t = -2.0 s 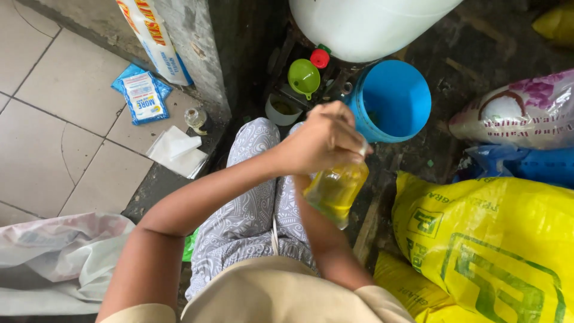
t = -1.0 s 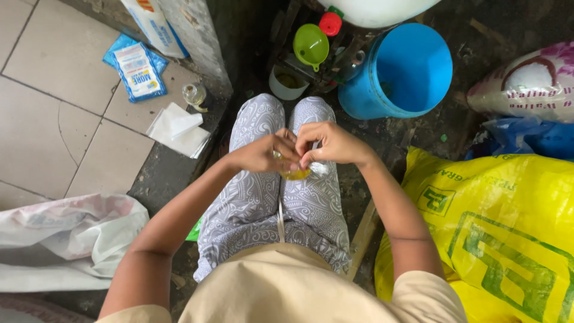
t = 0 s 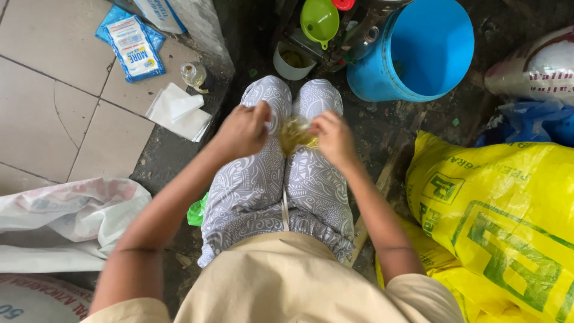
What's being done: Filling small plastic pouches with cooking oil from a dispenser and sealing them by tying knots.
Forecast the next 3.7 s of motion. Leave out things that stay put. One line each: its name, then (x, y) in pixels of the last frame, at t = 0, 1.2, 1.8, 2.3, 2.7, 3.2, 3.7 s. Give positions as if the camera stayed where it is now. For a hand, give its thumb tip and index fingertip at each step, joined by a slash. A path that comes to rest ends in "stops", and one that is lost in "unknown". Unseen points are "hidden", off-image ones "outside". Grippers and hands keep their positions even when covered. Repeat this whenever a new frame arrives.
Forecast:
clear plastic pouch of yellow oil: (298, 135) (300, 138) (305, 141) (306, 139) (313, 141) (425, 50) hidden
left hand: (273, 137)/(273, 122) (308, 133)/(306, 109) (307, 130)/(305, 127) (309, 131)/(310, 128) (318, 133)/(318, 133) (346, 97)/(346, 72) (227, 113)/(221, 100)
right hand: (303, 133)/(307, 134) (303, 123)/(303, 132) (312, 119)/(307, 124) (320, 110)/(315, 136) (335, 116)/(327, 141) (449, 26)/(439, 43) (361, 218)/(358, 216)

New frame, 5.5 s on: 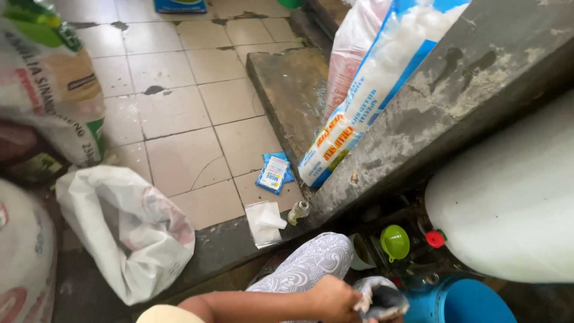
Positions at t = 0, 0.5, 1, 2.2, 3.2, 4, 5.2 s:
small clear glass bottle with dark band: (299, 212) (299, 212) (299, 212) (299, 212) (298, 209) (348, 213) (407, 258)
dark gray rag: (381, 299) (376, 279) (401, 295) outside outside stops
red dispenser tap knob: (435, 239) (435, 239) (435, 239) (435, 239) (435, 239) (435, 239) (424, 243)
left hand: (357, 310)/(347, 306) (367, 293)/(367, 292) (388, 296)/(377, 296) (300, 224)/(301, 220) (298, 217)/(298, 197) (361, 213)/(350, 195) (432, 252)/(415, 236)

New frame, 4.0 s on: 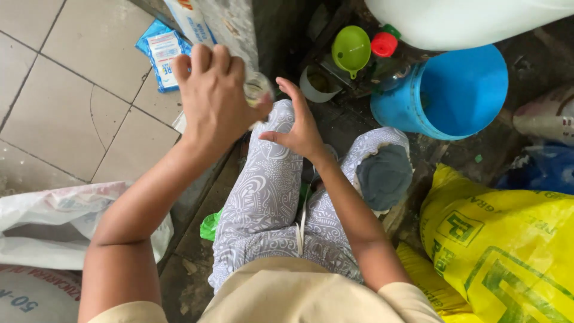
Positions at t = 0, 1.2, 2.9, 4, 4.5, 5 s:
small clear glass bottle with dark band: (257, 92) (370, 76) (369, 68) (378, 74) (380, 73) (368, 72)
left hand: (267, 90)/(236, 75) (391, 55)/(363, 49) (429, 299)/(425, 305) (385, 36)/(394, 67) (398, 52)/(375, 50) (404, 40)/(369, 59)
right hand: (263, 134)/(282, 82) (355, 75)/(382, 57) (354, 75)/(384, 55) (363, 70)/(378, 58) (359, 69)/(383, 51) (354, 71)/(385, 51)

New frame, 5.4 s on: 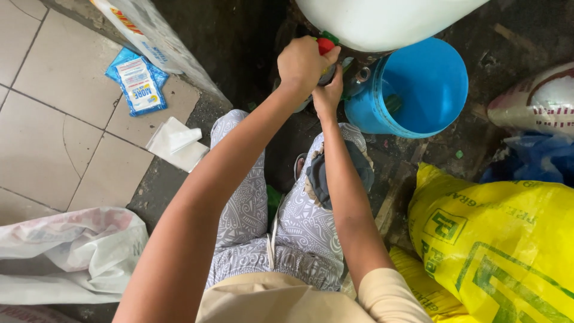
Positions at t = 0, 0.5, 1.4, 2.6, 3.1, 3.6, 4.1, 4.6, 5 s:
small clear glass bottle with dark band: (326, 75) (303, 82) (273, 90) (191, 113) (186, 115) stops
dark gray rag: (339, 174) (339, 174) (323, 178) (164, 186) (178, 183) (201, 171) stops
red dispenser tap knob: (325, 47) (315, 54) stops
empty clear plastic pouch: hidden hidden hidden (159, 154) (159, 154) (159, 154) (170, 155) (133, 197) (184, 209)
left hand: (339, 48)/(315, 64) (309, 169)/(306, 156) (317, 184)/(316, 198) (183, 203)/(163, 184) (192, 200)/(177, 191) (176, 168)/(170, 159) (166, 154)/(168, 156) (173, 214)/(130, 194) (151, 202)/(164, 167)
right hand: (305, 71)/(326, 55) (292, 93)/(310, 69) (266, 106)/(284, 71) (191, 125)/(196, 96) (192, 129)/(196, 98) (264, 120)/(270, 116) (296, 142)/(294, 142) (155, 187)/(163, 166) (196, 203)/(196, 198)

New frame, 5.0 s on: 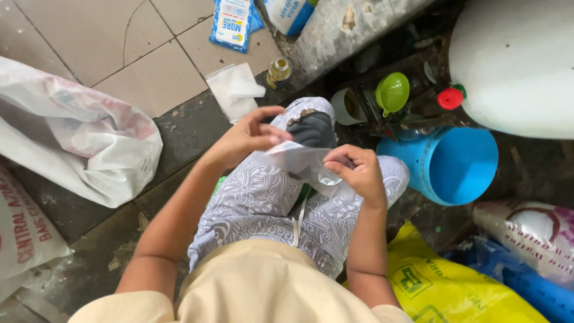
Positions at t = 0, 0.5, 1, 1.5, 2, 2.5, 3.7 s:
small clear glass bottle with dark band: (278, 72) (278, 72) (278, 72) (278, 72) (278, 72) (278, 72) (261, 67)
empty clear plastic pouch: (305, 163) (349, 169) (355, 164) (333, 167) (306, 150) (213, 96) (213, 57)
left hand: (270, 140)/(286, 115) (341, 195)/(337, 131) (328, 158)/(330, 153) (322, 153)/(317, 142) (291, 130)/(289, 117) (209, 110)/(199, 91) (206, 55)/(208, 29)
right hand: (318, 164)/(321, 160) (347, 162)/(359, 166) (371, 156)/(392, 143) (352, 170)/(360, 161) (326, 142)/(322, 133) (253, 89)/(279, 92) (251, 80)/(277, 42)

